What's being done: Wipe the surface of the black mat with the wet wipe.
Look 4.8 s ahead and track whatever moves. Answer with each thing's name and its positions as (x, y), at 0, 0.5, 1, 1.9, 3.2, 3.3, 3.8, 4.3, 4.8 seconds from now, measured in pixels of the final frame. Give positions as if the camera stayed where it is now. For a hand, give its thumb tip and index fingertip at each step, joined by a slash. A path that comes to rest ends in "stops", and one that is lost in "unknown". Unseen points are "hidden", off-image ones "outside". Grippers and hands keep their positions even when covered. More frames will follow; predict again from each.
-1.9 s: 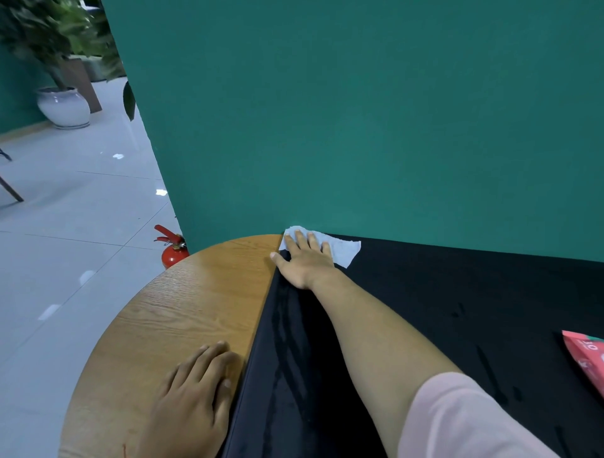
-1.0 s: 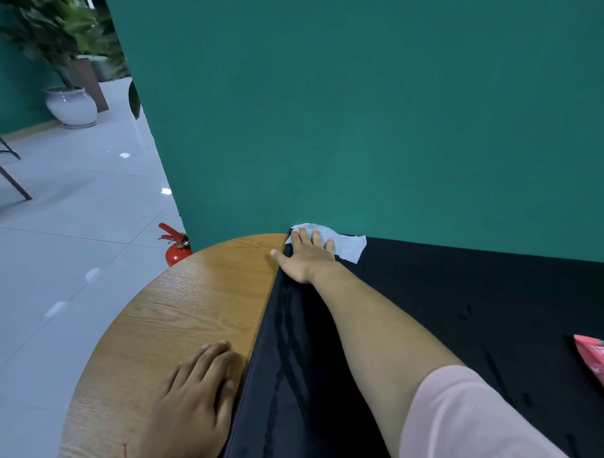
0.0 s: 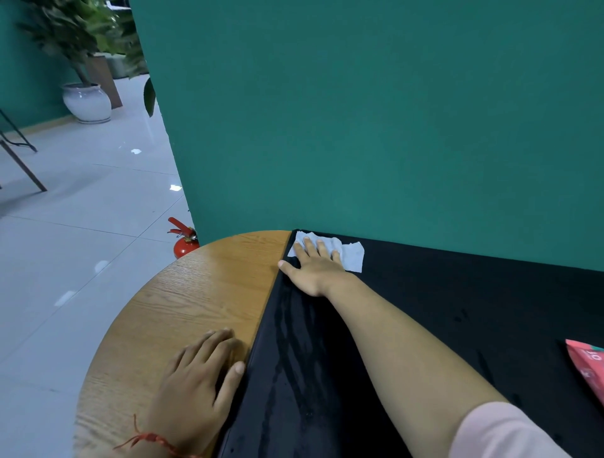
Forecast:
white wet wipe: (328, 249) (321, 262) (321, 257) (313, 302) (316, 262) (312, 269) (309, 294) (299, 321) (323, 293)
left hand: (235, 363)/(240, 347) (246, 371)/(243, 349) stops
right hand: (281, 261)/(298, 241) (276, 294)/(286, 262) (279, 275)/(288, 251) (275, 349)/(273, 307) (268, 287)/(280, 259) (266, 299)/(278, 268) (264, 344)/(272, 307) (325, 303)/(315, 296) (337, 283)/(334, 267)

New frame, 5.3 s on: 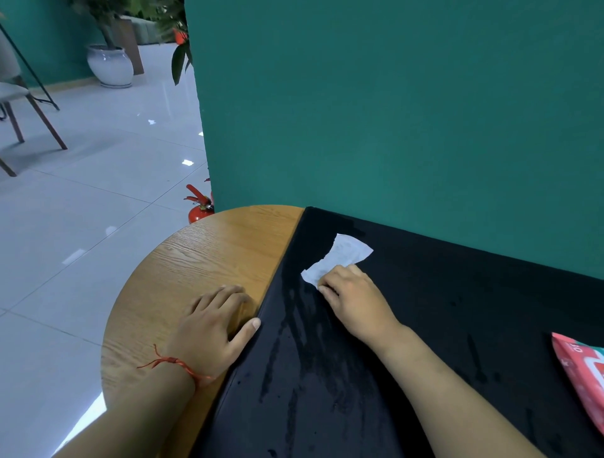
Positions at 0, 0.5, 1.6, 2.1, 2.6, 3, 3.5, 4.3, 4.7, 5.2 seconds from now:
white wet wipe: (337, 259) (333, 285) (338, 280) (333, 286) (288, 300) (307, 291) (281, 288) (330, 295) (326, 287) (327, 285)
right hand: (322, 285)/(323, 290) (350, 262)/(346, 277) (317, 297)/(323, 267) (344, 303)/(340, 300) (286, 285)/(289, 304) (318, 289)/(305, 282) (282, 302)/(275, 301) (355, 282)/(354, 293) (300, 316)/(307, 283) (297, 311)/(315, 275)

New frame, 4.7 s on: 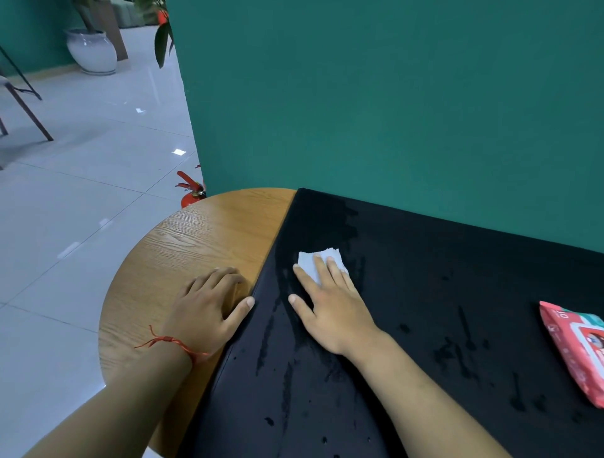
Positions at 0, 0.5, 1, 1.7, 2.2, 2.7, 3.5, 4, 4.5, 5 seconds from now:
white wet wipe: (319, 264) (320, 263) (311, 256) (313, 263) (282, 254) (305, 284) (285, 281) (285, 254) (280, 248) (266, 265)
right hand: (293, 293)/(299, 262) (290, 289)/(307, 254) (282, 277)/(294, 248) (310, 258)/(318, 256) (268, 265)/(276, 280) (319, 261)/(329, 272) (287, 287)/(287, 285) (296, 247)/(289, 246) (303, 252)/(293, 257) (275, 267)/(269, 270)

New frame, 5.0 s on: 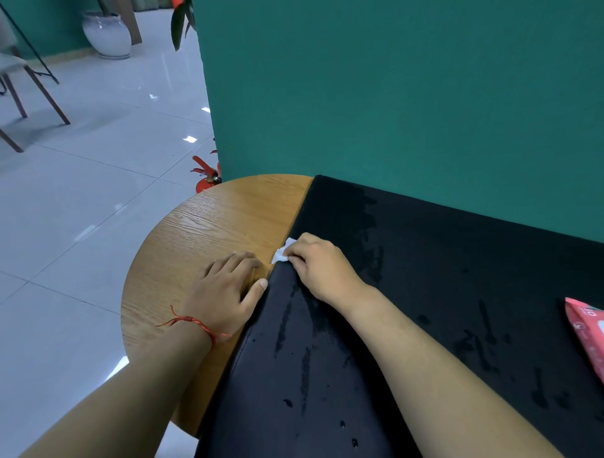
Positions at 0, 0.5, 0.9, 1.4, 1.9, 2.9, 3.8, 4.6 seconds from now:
white wet wipe: (284, 251) (294, 281) (294, 266) (287, 237) (269, 309) (281, 244) (246, 344) (254, 313)
left hand: (260, 280)/(259, 268) (251, 281)/(258, 268) (251, 280)/(258, 267) (251, 281)/(258, 268) (242, 285)/(258, 269) stops
right hand: (292, 253)/(286, 257) (295, 258)/(290, 268) (290, 271)/(292, 265) (301, 233)/(290, 236) (284, 311)/(273, 308) (292, 242)/(287, 241) (260, 345)/(250, 349) (274, 314)/(265, 310)

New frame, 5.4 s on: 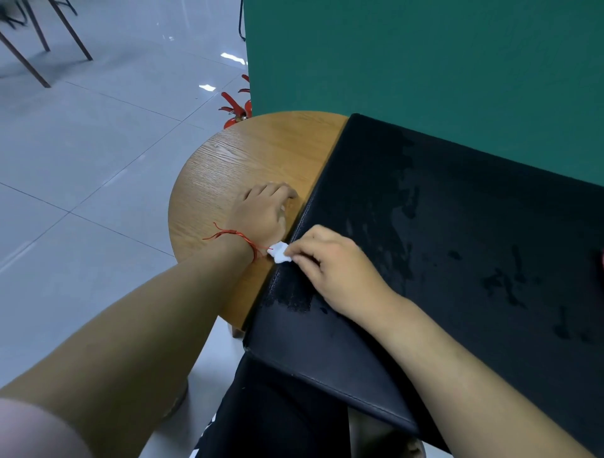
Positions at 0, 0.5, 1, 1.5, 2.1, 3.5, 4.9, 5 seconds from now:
white wet wipe: (279, 252) (259, 300) (255, 373) (275, 380) (293, 339) (336, 309) (319, 383) (323, 377)
left hand: (274, 212)/(292, 196) (276, 209)/(292, 197) (276, 209)/(292, 196) (277, 209)/(293, 196) (278, 208)/(293, 195) (301, 203)/(295, 198) (306, 208)/(294, 199) (307, 208)/(294, 200)
right hand: (295, 256)/(285, 253) (282, 307)/(270, 299) (275, 365)/(257, 371) (295, 374)/(279, 380) (316, 338)/(303, 341) (357, 313)/(345, 314) (347, 390)/(330, 391) (347, 383)/(330, 379)

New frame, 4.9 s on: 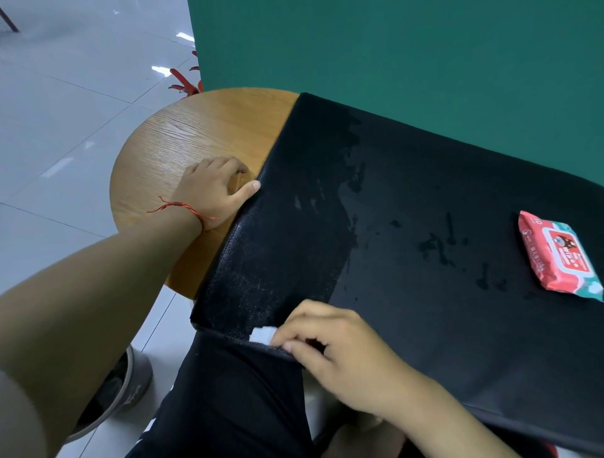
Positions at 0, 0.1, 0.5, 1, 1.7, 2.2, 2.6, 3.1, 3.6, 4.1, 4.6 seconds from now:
white wet wipe: (264, 335) (269, 331) (297, 264) (298, 182) (319, 184) (339, 161) (322, 217) (338, 150) (345, 128) (360, 130) (360, 139)
left hand: (255, 179)/(244, 173) (256, 180)/(244, 174) (254, 179)/(245, 173) (254, 180)/(247, 172) (255, 181)/(248, 172) (255, 181)/(248, 173) (255, 182)/(247, 172) (255, 183)/(248, 173) (255, 183)/(249, 172) (275, 147)/(270, 150) (357, 139)/(359, 138)
right hand: (291, 339)/(275, 342) (291, 334)/(277, 332) (317, 267)/(306, 268) (310, 193)/(302, 192) (327, 183)/(319, 185) (347, 164)/(339, 165) (340, 234)/(325, 228) (354, 160)/(341, 154) (358, 139)/(345, 133) (392, 171)/(389, 162) (388, 172)/(387, 162)

